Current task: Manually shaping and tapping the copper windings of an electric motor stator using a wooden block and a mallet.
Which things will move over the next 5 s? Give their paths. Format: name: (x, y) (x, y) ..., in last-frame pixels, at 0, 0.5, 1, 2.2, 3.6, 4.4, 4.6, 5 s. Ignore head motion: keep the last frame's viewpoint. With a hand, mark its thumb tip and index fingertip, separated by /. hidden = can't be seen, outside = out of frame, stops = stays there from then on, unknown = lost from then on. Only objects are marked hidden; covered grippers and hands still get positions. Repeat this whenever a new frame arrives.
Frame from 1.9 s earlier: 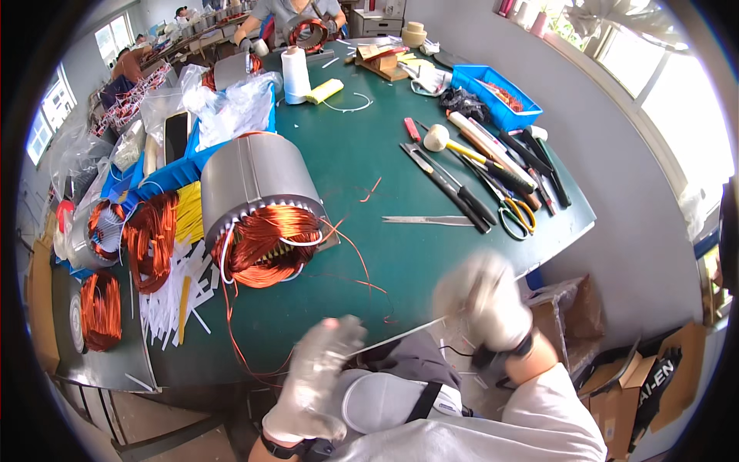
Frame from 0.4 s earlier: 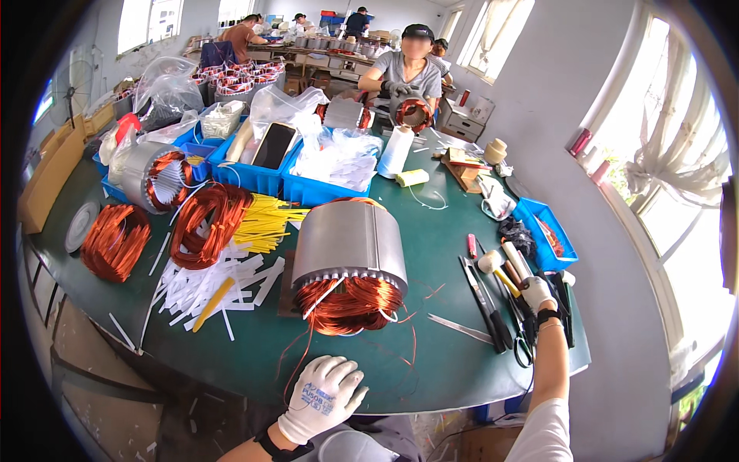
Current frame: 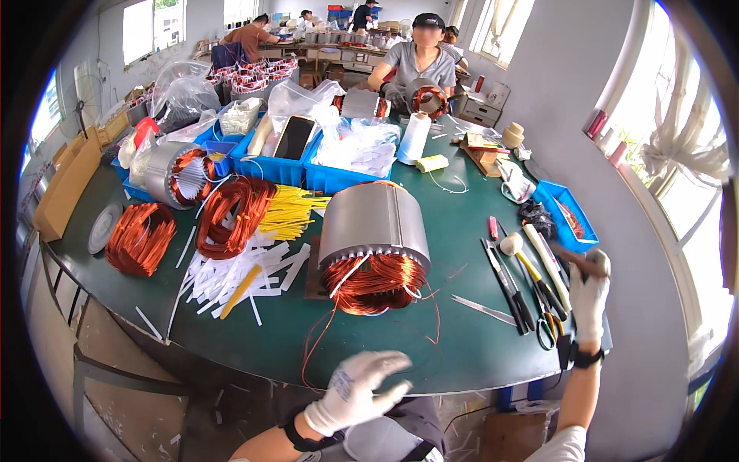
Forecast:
brown wooden stick: (580, 261) (432, 357) (346, 402) (354, 372) (408, 255) (349, 378) (358, 384) (360, 386)
white mallet with yellow handle: (535, 275) (535, 275) (535, 275) (523, 342) (514, 310) (630, 310) (469, 365) (426, 384)
left hand: (404, 385)/(405, 367) (426, 418)/(430, 378) (321, 425)/(346, 439) (352, 435)/(345, 427) (329, 277)/(347, 233) (333, 384)/(362, 415) (347, 388)/(371, 416) (346, 386)/(366, 416)
right hand: (579, 268)/(585, 259) (450, 392)/(437, 386) (549, 290)/(555, 286) (502, 388)/(485, 382) (499, 339)/(491, 341) (603, 355)/(579, 336) (465, 413)/(473, 401) (441, 418)/(449, 405)

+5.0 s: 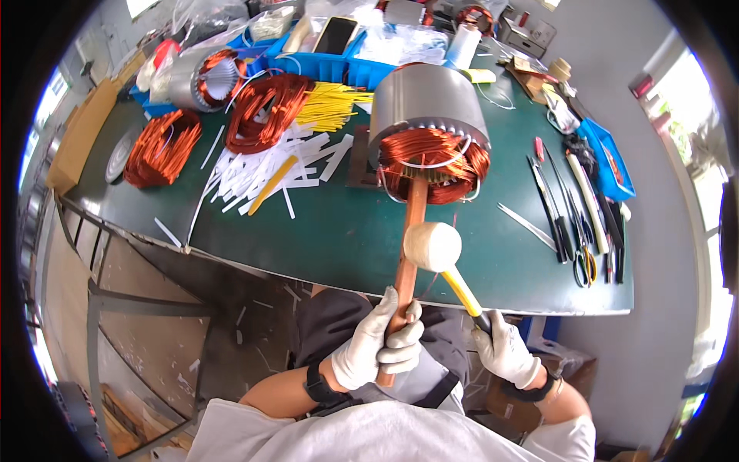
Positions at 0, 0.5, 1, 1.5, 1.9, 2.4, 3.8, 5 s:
brown wooden stick: (405, 281) (245, 226) (367, 206) (364, 81) (464, 126) (464, 123) (451, 147) (371, 291)
white mallet with yellow handle: (462, 295) (568, 216) (577, 216) (577, 216) (577, 216) (577, 216) (586, 210) (610, 222)
left hand: (384, 285)/(405, 321) (282, 280)/(286, 287) (391, 235)/(402, 229) (390, 175)/(362, 147) (389, 144)/(388, 108) (396, 151)/(389, 120) (408, 153)/(421, 118) (340, 329)/(367, 357)
right hand: (475, 334)/(483, 321) (575, 245)/(583, 239) (448, 198)/(454, 171) (453, 197)/(457, 194) (456, 195)/(459, 192) (415, 325)/(401, 330) (590, 233)/(589, 231) (573, 266)/(570, 240)

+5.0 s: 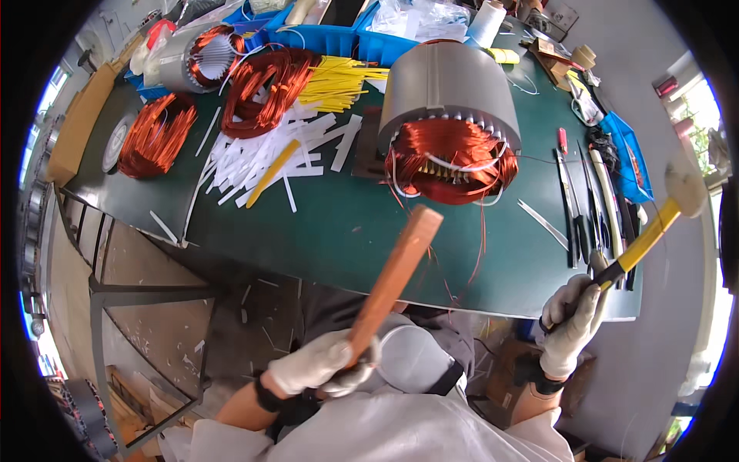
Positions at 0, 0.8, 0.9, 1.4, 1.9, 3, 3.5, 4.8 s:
brown wooden stick: (381, 300) (428, 296) (415, 296) (414, 91) (492, 129) (509, 166) (402, 297) (446, 291)
white mallet with yellow handle: (639, 248) (483, 276) (465, 299) (564, 233) (568, 229) (568, 229) (564, 224) (696, 297)
left hand: (346, 345)/(372, 366) (410, 283)/(429, 326) (398, 295)/(417, 334) (410, 175)/(367, 150) (412, 161)/(411, 119) (441, 165)/(457, 118) (375, 324)/(392, 355) (425, 288)/(446, 327)
right hand: (595, 288)/(593, 255) (501, 337)/(499, 311) (498, 343)/(494, 317) (557, 247)/(577, 215) (468, 170)/(499, 174) (458, 177)/(468, 176) (555, 265)/(576, 247) (629, 346)/(636, 324)

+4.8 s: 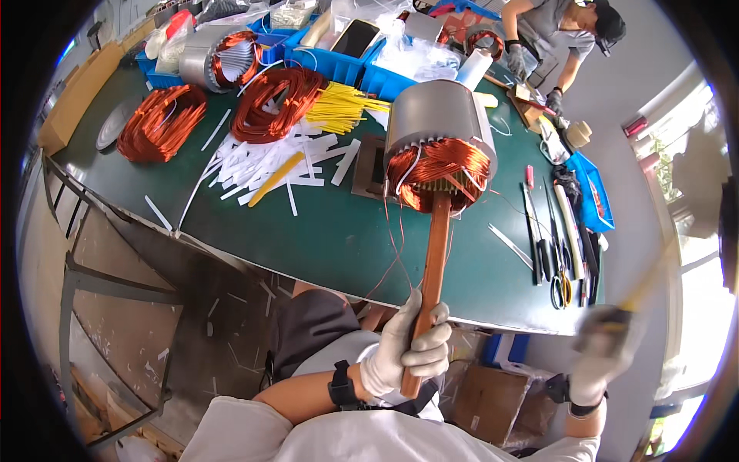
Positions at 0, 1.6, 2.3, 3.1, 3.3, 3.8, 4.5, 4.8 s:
brown wooden stick: (432, 291) (383, 290) (458, 133) (410, 296) (404, 281) (404, 282) (426, 106) (460, 133)
white mallet with yellow handle: (649, 275) (421, 320) (558, 266) (612, 291) (657, 347) (496, 293) (533, 257) (538, 259)
large stator with copper windings: (440, 146) (440, 146) (440, 145) (455, 148) stops
left hand: (413, 289)/(433, 322) (376, 300)/(387, 328) (398, 171)/(399, 130) (374, 320)/(386, 356) (384, 285)/(408, 319) (385, 285)/(410, 319) (405, 174)/(376, 145) (395, 166)/(395, 135)
right hand: (596, 328)/(600, 313) (436, 362)/(445, 330) (533, 287)/(530, 282) (584, 335)/(578, 311) (605, 344)/(606, 313) (467, 339)/(479, 313) (504, 278)/(509, 270) (506, 279)/(511, 273)

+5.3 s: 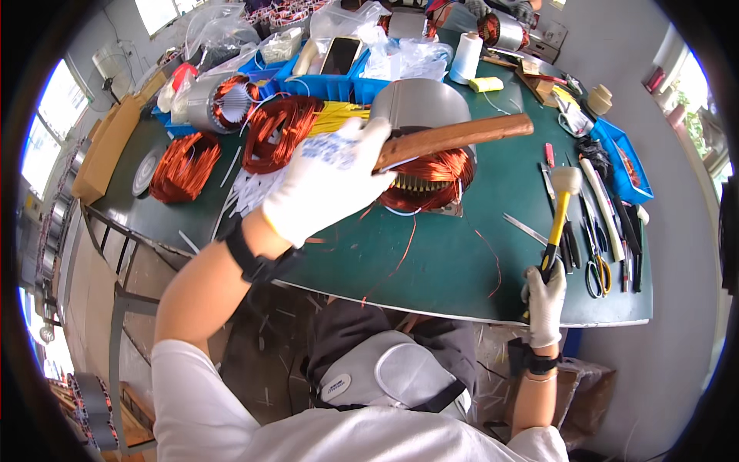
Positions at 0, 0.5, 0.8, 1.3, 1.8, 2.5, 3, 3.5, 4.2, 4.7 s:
brown wooden stick: (439, 140) (423, 119) (449, 136) (450, 166) (276, 223) (380, 289) (400, 290) (413, 295) (420, 296) (408, 293)
white mallet with yellow handle: (555, 233) (546, 234) (546, 234) (546, 234) (546, 234) (695, 325) (632, 311) (576, 297) (704, 310) (672, 330)
left hand: (379, 176)/(381, 133) (398, 180)/(364, 150) (393, 168)/(380, 145) (426, 157)/(443, 134) (290, 284)/(291, 289) (362, 295)/(391, 327) (383, 295)/(405, 327) (394, 297)/(414, 328) (403, 300)/(417, 335) (391, 296)/(404, 330)
right hand: (534, 268)/(540, 262) (446, 202)/(479, 193) (459, 175)/(478, 183) (432, 199)/(443, 210) (434, 309)/(439, 295) (627, 344)/(623, 296) (559, 344)/(563, 304) (556, 352)/(570, 327) (633, 354)/(616, 322) (570, 364)/(600, 315)

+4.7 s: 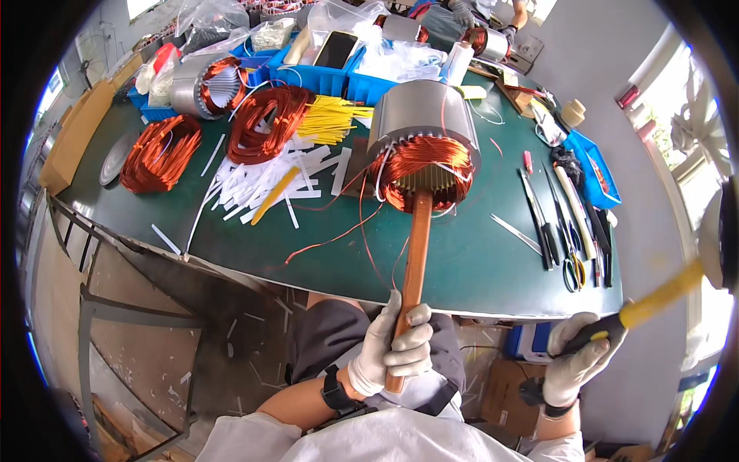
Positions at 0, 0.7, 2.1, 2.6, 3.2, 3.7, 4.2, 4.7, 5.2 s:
brown wooden stick: (412, 289) (360, 297) (323, 207) (373, 284) (406, 352) (565, 224) (552, 226) stops
white mallet with yellow handle: (658, 300) (484, 299) (564, 263) (438, 319) (541, 227) stops
large stator with copper windings: (423, 146) (423, 146) (423, 146) (423, 146) (423, 146) (423, 146) (413, 148) (415, 159) (437, 167)
dark brown stator support base: (358, 171) (358, 171) (358, 171) (358, 171) (358, 171) (358, 171) (358, 171) (449, 218) (450, 224)
left hand: (394, 293)/(411, 326) (367, 337)/(365, 343) (324, 327)/(329, 288) (364, 301)/(382, 329) (424, 362)/(438, 356) (397, 235)/(408, 235) (403, 187)/(400, 181) (393, 203)/(399, 197) (385, 170)/(395, 170)
right hand: (572, 342)/(591, 298) (496, 333)/(501, 307) (560, 294)/(558, 283) (453, 352)/(454, 328) (473, 306)/(462, 289) (565, 249)/(571, 227) (473, 185)/(468, 172) (450, 179)/(444, 183) (462, 253)/(459, 243)

